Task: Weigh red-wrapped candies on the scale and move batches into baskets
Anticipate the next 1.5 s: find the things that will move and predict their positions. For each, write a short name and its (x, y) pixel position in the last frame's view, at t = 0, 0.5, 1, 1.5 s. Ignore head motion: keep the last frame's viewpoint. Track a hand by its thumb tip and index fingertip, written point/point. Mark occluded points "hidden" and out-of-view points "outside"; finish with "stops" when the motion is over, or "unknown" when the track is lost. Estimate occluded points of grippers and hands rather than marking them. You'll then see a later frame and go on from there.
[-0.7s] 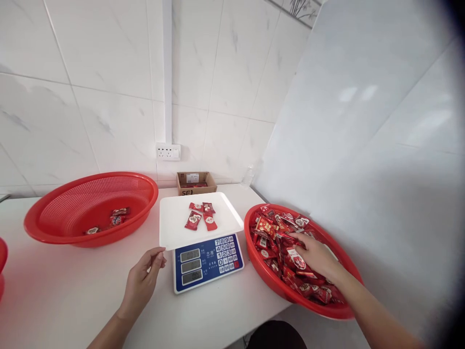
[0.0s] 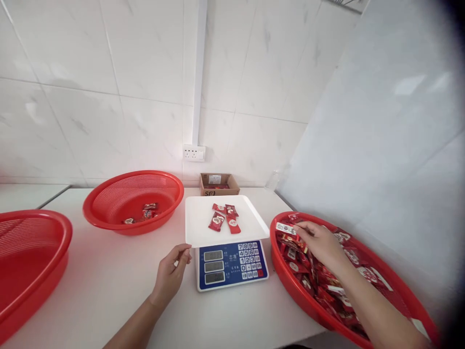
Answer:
red-wrapped candy with white label: (286, 229) (252, 221) stops
shiny red-wrapped candy: hidden hidden (337, 273) (330, 257)
right hand: (295, 226)/(292, 229) (290, 253)/(287, 239) (341, 267)/(331, 264) (335, 248)/(329, 246)

